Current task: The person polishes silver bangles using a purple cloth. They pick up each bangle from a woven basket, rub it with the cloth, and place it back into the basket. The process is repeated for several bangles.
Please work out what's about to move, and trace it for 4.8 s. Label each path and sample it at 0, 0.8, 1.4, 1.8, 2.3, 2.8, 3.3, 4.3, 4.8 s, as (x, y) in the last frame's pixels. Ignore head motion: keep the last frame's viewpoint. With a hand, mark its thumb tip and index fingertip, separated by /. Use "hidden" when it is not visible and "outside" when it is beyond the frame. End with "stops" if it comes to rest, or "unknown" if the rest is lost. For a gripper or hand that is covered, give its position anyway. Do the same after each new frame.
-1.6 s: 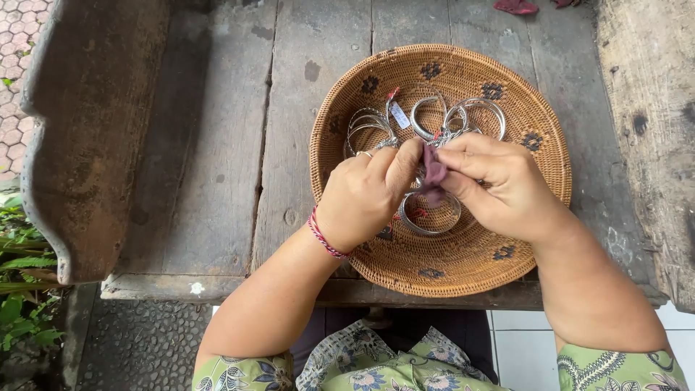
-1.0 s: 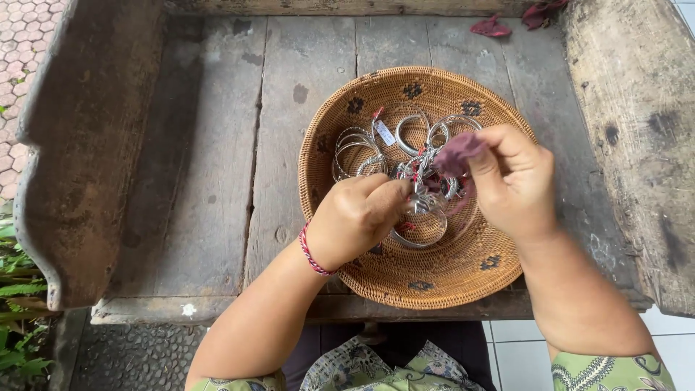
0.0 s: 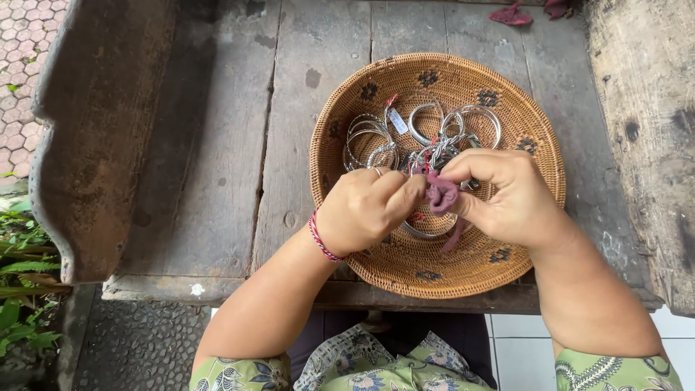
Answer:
purple polishing cloth: (441, 194) (452, 183) (457, 208) (465, 190) (438, 195) (446, 198) (465, 215) (440, 188) (462, 198)
silver bangles tied with red string: (426, 192) (436, 204) (432, 203) (458, 213) (451, 193) (465, 207) (492, 219) (470, 212) (465, 227)
left hand: (415, 188)/(421, 176) (429, 208)/(424, 188) (419, 193)/(423, 174) (431, 198)/(457, 169) (438, 187)/(457, 200) (447, 204)/(471, 198) (458, 246)/(477, 237) (454, 214)/(464, 217) (457, 224)/(465, 239)
right hand: (432, 197)/(437, 194) (445, 192)/(440, 177) (454, 214)/(442, 200) (466, 187)/(449, 201) (434, 196)/(441, 196) (448, 206)/(458, 149) (464, 217)/(448, 142) (440, 186)/(440, 180) (484, 188)/(480, 175)

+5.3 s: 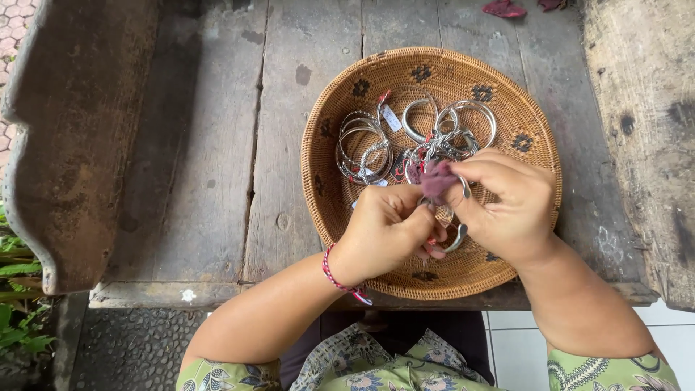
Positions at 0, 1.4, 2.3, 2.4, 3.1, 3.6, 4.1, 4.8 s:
purple polishing cloth: (438, 181) (450, 205) (446, 202) (439, 200) (468, 175) (474, 173) (473, 172) (472, 200)
silver bangles tied with red string: (452, 214) (433, 191) (434, 191) (421, 183) (388, 150) (444, 181) (444, 179) (443, 199)
left hand: (430, 211)/(443, 224) (402, 186)/(425, 166) (395, 179)/(421, 162) (395, 179)/(422, 162) (384, 153)/(396, 142) (438, 199)/(428, 154) (406, 200)/(443, 198) (432, 210)/(444, 214)
right hand: (448, 178)/(453, 168) (448, 204)/(444, 225) (437, 202)/(439, 221) (428, 208)/(436, 217) (466, 172)/(451, 165) (479, 168)/(459, 175) (473, 165)/(461, 183) (464, 200)/(453, 209)

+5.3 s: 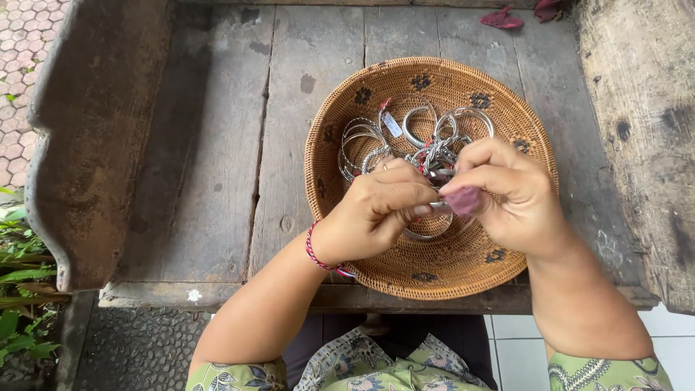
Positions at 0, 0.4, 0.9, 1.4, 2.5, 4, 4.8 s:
purple polishing cloth: (463, 200) (458, 215) (461, 196) (479, 183) (449, 195) (436, 185) (472, 166)
silver bangles tied with red string: (439, 195) (439, 207) (444, 205) (426, 181) (447, 210) (437, 217) (455, 195)
left hand: (428, 203)/(439, 208) (413, 206)/(437, 218) (435, 210)/(442, 216) (402, 177)/(421, 178) (432, 200)/(456, 176) (426, 199)/(431, 182) (428, 209)/(454, 190)
right hand: (450, 199)/(444, 190) (469, 213)/(452, 222) (457, 188)/(449, 203) (469, 192)/(454, 190) (438, 189)/(451, 187) (446, 187)/(432, 187) (467, 162)/(463, 168)

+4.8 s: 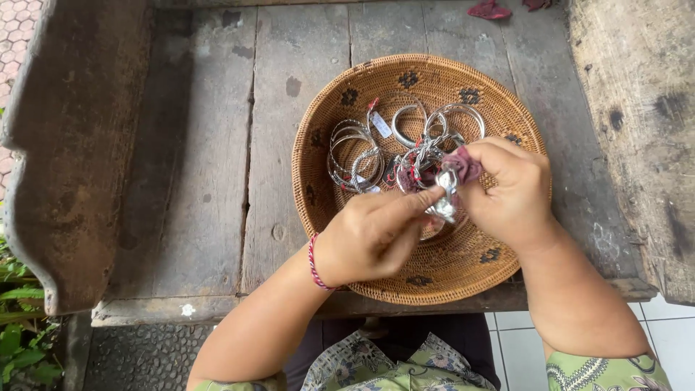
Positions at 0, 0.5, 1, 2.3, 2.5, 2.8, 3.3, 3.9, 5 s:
purple polishing cloth: (462, 166) (464, 182) (479, 222) (459, 243) (456, 219) (452, 217) (459, 174) (435, 200) (458, 224)
silver bangles tied with red string: (444, 198) (429, 192) (440, 228) (431, 242) (430, 222) (414, 212) (422, 196) (417, 179) (438, 224)
left hand: (417, 214)/(442, 193) (418, 205)/(433, 197) (433, 242)/(446, 242) (427, 249)/(433, 258) (427, 235)/(436, 240) (397, 220)/(417, 230) (417, 212)/(433, 223) (412, 209)/(434, 169) (425, 230)/(403, 245)
right hand: (457, 162)/(452, 168) (457, 183)/(431, 169) (475, 225)/(466, 233) (449, 247)/(458, 256) (446, 224)/(450, 229) (447, 227)/(432, 236) (455, 168)/(451, 199) (424, 203)/(442, 183) (460, 219)/(438, 206)

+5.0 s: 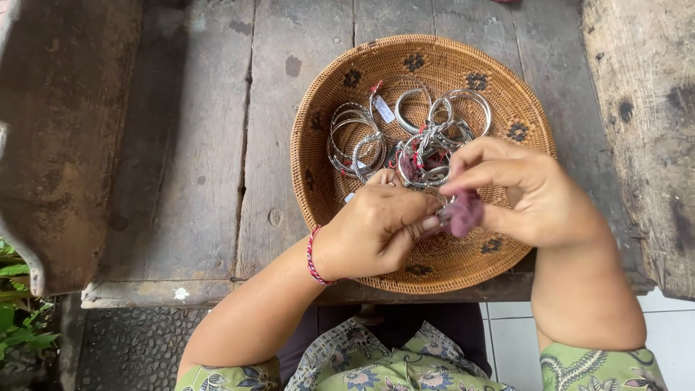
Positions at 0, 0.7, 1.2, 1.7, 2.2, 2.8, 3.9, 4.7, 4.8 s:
purple polishing cloth: (464, 213) (476, 229) (493, 190) (480, 178) (466, 191) (451, 205) (461, 215) (449, 229) (460, 246)
silver bangles tied with red string: (443, 213) (449, 233) (431, 204) (443, 160) (430, 162) (425, 165) (433, 203) (435, 214) (441, 225)
left hand: (430, 218)/(406, 234) (411, 237)/(424, 253) (422, 209)/(414, 218) (417, 184)/(408, 131) (411, 176)/(405, 134) (422, 194)/(438, 186) (432, 214)/(432, 187) (432, 223)/(429, 225) (427, 236)/(427, 236)
right hand: (465, 208)/(444, 193) (468, 246)/(462, 228) (510, 188)/(463, 171) (475, 158)/(469, 160) (454, 170)/(456, 169) (443, 190)/(443, 184) (442, 214)/(449, 202) (457, 222)/(445, 219) (476, 224)/(457, 233)

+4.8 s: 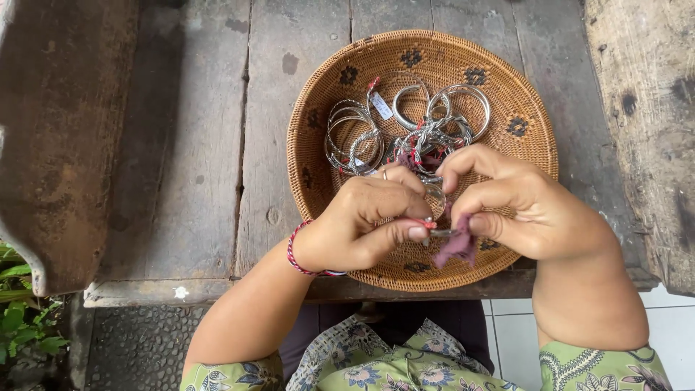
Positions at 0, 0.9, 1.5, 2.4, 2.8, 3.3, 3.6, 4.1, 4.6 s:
purple polishing cloth: (457, 243) (463, 201) (446, 194) (453, 205) (479, 179) (440, 196) (481, 140) (436, 191) (442, 203)
silver bangles tied with red string: (438, 223) (425, 216) (422, 204) (430, 218) (448, 203) (423, 204) (445, 204) (432, 208) (413, 216)
left hand: (423, 234)/(424, 233) (407, 216)/(409, 224) (406, 207)/(406, 214) (420, 220)/(420, 226) (427, 224)/(436, 233) (425, 211)/(406, 226) (427, 219)/(402, 229) (417, 217)/(413, 225) (391, 219)/(413, 220)
right hand: (473, 221)/(455, 230) (483, 189)/(467, 184) (458, 200)/(441, 196) (461, 208)/(443, 215) (489, 166)/(465, 187) (430, 199)/(422, 171) (488, 131)/(475, 128) (440, 184)/(433, 189) (420, 226)/(423, 188)

